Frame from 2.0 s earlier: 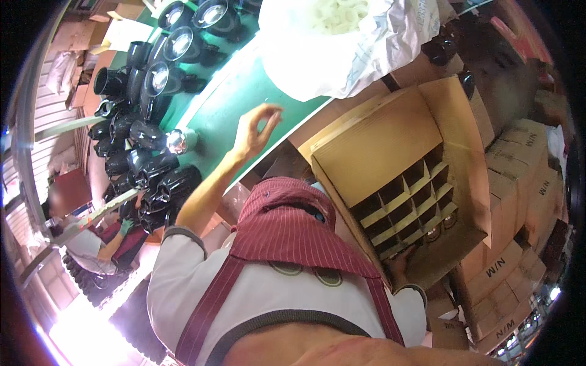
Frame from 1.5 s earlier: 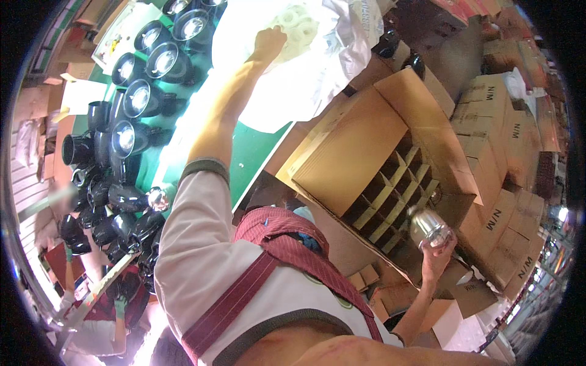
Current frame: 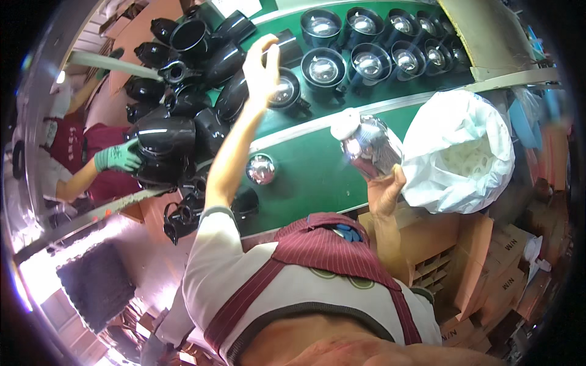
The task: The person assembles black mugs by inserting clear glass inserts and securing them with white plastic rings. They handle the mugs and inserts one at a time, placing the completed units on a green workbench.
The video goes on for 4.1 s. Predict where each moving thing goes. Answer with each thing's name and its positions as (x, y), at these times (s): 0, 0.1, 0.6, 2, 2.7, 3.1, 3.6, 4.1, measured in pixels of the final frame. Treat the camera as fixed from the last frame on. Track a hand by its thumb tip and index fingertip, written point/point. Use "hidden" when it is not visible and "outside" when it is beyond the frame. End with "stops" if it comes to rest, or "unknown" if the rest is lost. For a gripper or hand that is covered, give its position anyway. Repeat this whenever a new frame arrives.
silvery glass insert: (372, 146) (374, 149) (373, 145) hidden (279, 13) (282, 35) (288, 33) (288, 33)
black mug with handle: (282, 48) (267, 50) (260, 41) (359, 204) (255, 29) (284, 40) (289, 38) (289, 38)
left hand: (278, 49)/(275, 40) (266, 50)/(254, 30) (253, 65)/(242, 21) (350, 261)/(350, 200) (228, 74)/(222, 65) (251, 175)/(254, 168) (349, 160)/(352, 148) (452, 119)/(452, 115)
right hand: (398, 163)/(384, 145) (405, 170)/(389, 152) (405, 165)/(385, 145) (380, 214)/(376, 183) (284, 52)/(287, 35) (287, 47)/(286, 41) (392, 139)/(399, 132) (400, 302)/(399, 305)

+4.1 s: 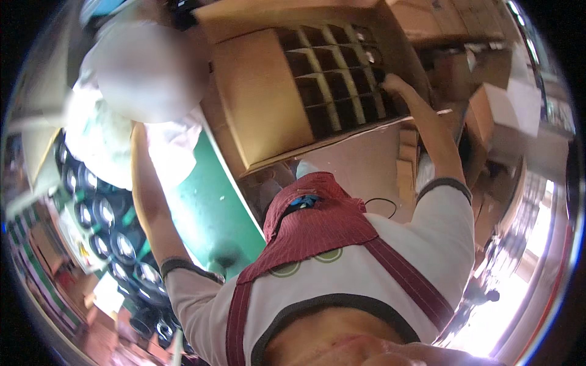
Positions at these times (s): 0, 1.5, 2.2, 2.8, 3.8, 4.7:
silvery glass insert: (380, 79) (287, 103) (196, 283) (190, 288) (156, 263) (174, 264)
black mug with handle: (166, 284) (166, 284) (166, 284) (166, 284) (159, 272) (167, 324)
white plastic ring: hidden (187, 170) (194, 301) (177, 294) (149, 265) hidden
left hand: (125, 95)/(123, 94) (178, 187)/(169, 171) (202, 304)/(181, 313) (182, 300)/(173, 305) (172, 265)/(155, 281) (193, 323)/(190, 325)
right hand: (379, 82)/(384, 83) (323, 114)/(306, 44) (210, 265)/(184, 249) (179, 270)/(184, 264) (151, 246)/(152, 245) (169, 253)/(169, 250)

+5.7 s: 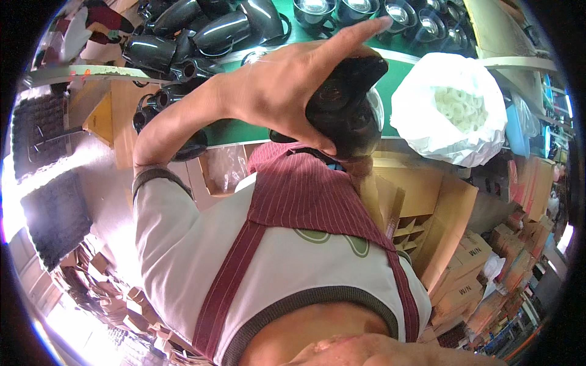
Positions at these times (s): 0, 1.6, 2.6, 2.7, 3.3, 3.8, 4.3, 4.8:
silvery glass insert: (255, 64) (255, 64) (255, 64) (255, 64) (371, 59) (428, 220) (438, 199) (446, 196)
black mug with handle: (346, 105) (400, 51) (273, 10) stops
black mug with handle: (264, 19) outside (317, 99) stops
left hand: (325, 140)/(386, 25) (236, 9)/outside (309, 119)/(313, 114) (308, 121)/(313, 113) (308, 83)/(311, 72) (440, 109)/(441, 105) (437, 104)/(435, 97) (457, 99)/(459, 99)
right hand: (377, 124)/(359, 101) (397, 87)/(409, 81) (267, 31)/(268, 18) (261, 46)/(261, 29) (388, 77)/(392, 59) (427, 243)/(427, 230) (442, 224)/(438, 208) (435, 209)/(455, 216)

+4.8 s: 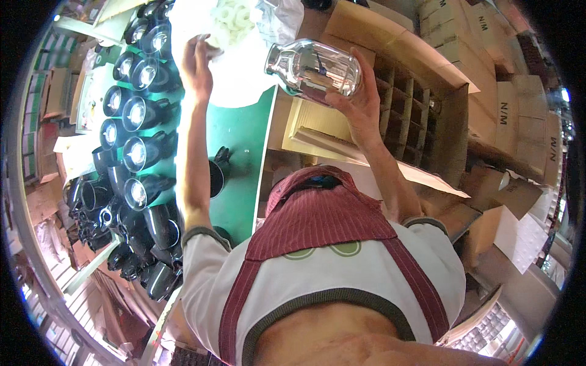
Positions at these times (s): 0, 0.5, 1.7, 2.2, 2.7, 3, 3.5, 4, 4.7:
silvery glass insert: (316, 70) (256, 138) (203, 165) (208, 162) (234, 149) hidden hidden hidden hidden
black mug with handle: (216, 175) (216, 175) (207, 175) (215, 167) (229, 163) (204, 183) (226, 180) (198, 172) (149, 170)
white plastic ring: (213, 45) (210, 155) (185, 187) (203, 179) hidden hidden hidden hidden hidden
left hand: (203, 46)/(207, 38) (194, 150)/(201, 134) (230, 181)/(191, 171) (239, 183)/(197, 185) (210, 175)/(218, 170) (210, 217)/(179, 212) (238, 236)/(193, 224) (212, 221)/(162, 222) (150, 210)/(122, 218)
right hand: (327, 94)/(352, 52) (283, 138)/(269, 95) (207, 159)/(212, 128) (218, 171)/(205, 138) (240, 165)/(228, 131) (241, 146)/(224, 150) (244, 152)/(231, 149) (231, 137)/(219, 136) (195, 132)/(183, 132)

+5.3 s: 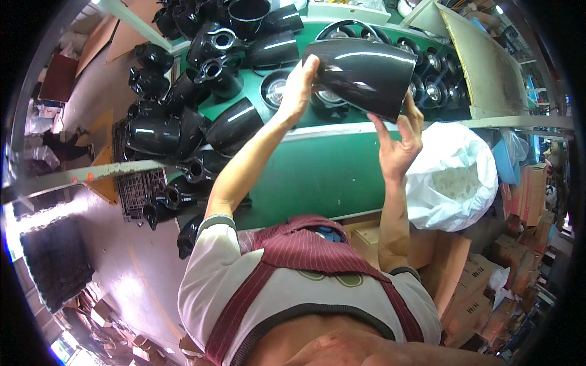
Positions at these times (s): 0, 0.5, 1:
silvery glass insert: hidden (348, 22) (292, 42)
black mug with handle: (363, 75) (335, 29) (292, 46)
black mug with handle: (272, 51) (274, 46) (235, 74)
left hand: (314, 59)/(320, 64) (278, 54)/(276, 54) (235, 89)/(232, 91)
right hand: (373, 117)/(387, 114) (346, 59)/(347, 44) (291, 55)/(294, 51)

